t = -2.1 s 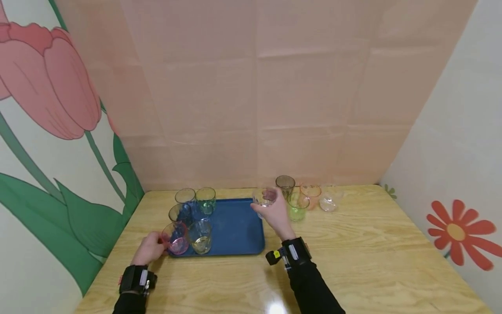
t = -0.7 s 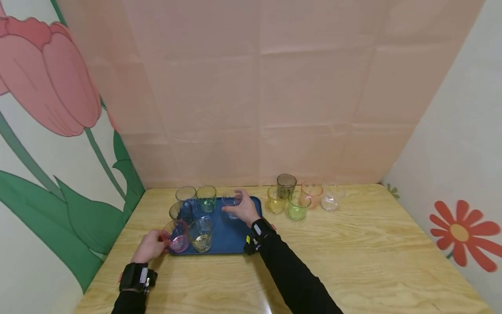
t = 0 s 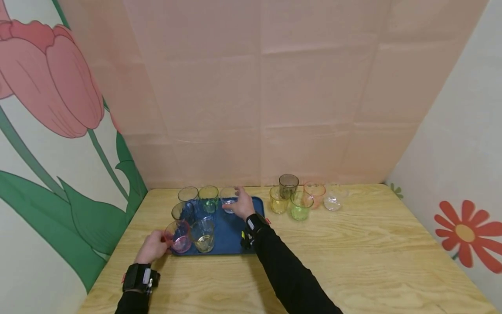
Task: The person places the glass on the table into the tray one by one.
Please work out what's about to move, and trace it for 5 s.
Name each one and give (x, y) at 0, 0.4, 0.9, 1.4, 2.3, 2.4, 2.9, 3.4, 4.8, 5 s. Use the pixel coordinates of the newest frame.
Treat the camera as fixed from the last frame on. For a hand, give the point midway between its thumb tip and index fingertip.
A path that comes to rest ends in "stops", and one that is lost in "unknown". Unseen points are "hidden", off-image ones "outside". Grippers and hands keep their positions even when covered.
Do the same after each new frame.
right hand: (242, 196) (243, 195) (243, 194) (244, 197) (254, 201) (255, 201) (262, 203) (272, 203) (316, 199) (316, 200)

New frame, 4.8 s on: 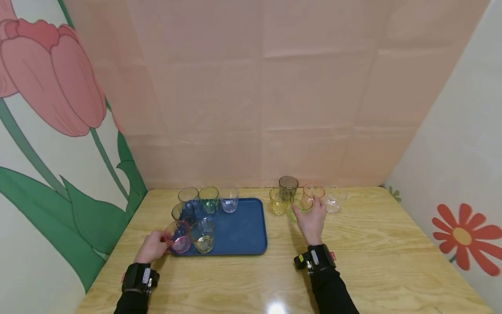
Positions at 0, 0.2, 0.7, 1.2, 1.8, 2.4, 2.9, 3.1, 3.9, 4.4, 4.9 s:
light green glass tumbler: (301, 207) (301, 206) (300, 207) (300, 207) (301, 208) (304, 208) (290, 207) (280, 208) (251, 213) (237, 215) (232, 217)
right hand: (316, 201) (315, 202) (314, 203) (314, 205) (313, 203) (312, 200) (298, 199) (289, 201) (262, 205) (248, 209) (244, 211)

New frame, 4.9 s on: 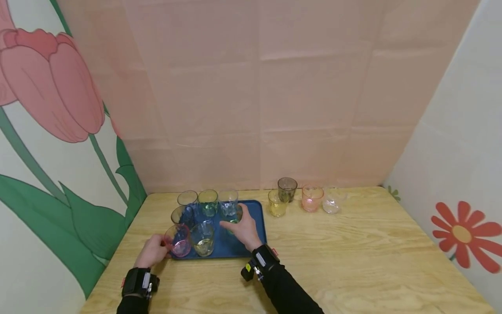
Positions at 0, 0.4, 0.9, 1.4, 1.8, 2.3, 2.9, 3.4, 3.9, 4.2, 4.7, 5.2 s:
right hand: (243, 213) (241, 215) (240, 215) (240, 215) (239, 214) (241, 218) (259, 214) (276, 205) (289, 200) stops

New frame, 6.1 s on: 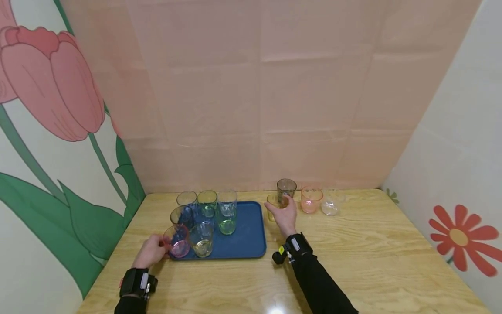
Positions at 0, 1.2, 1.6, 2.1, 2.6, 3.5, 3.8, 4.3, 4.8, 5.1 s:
yellow glass tumbler: (277, 208) (268, 216) (259, 221) (248, 227) (242, 231) (230, 238) (227, 239) stops
right hand: (288, 199) (276, 207) (267, 213) (256, 220) (250, 226) (240, 235) (238, 237) (238, 238) (251, 236) (261, 226)

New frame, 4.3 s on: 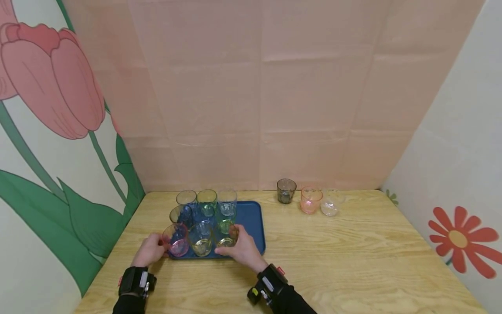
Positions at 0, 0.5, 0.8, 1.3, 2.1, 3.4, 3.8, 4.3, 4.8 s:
smoky gray glass tumbler: (286, 191) (286, 191) (286, 191) (286, 191) (283, 188) (279, 193) (270, 193) (261, 196) (255, 198)
right hand: (238, 238) (250, 236) (260, 226) (279, 204) (292, 186) (291, 188) (282, 188) (271, 190) (263, 192)

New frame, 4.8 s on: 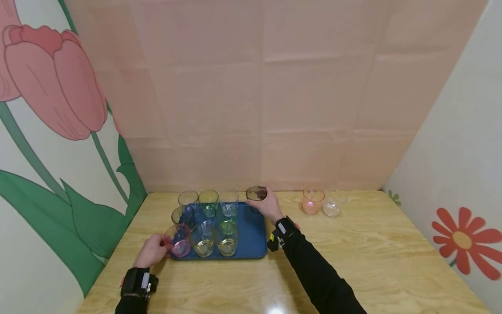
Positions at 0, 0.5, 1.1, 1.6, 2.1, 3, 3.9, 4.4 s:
right hand: (265, 193) (261, 196) (260, 197) (259, 196) (262, 197) (274, 197) (294, 187) (308, 182)

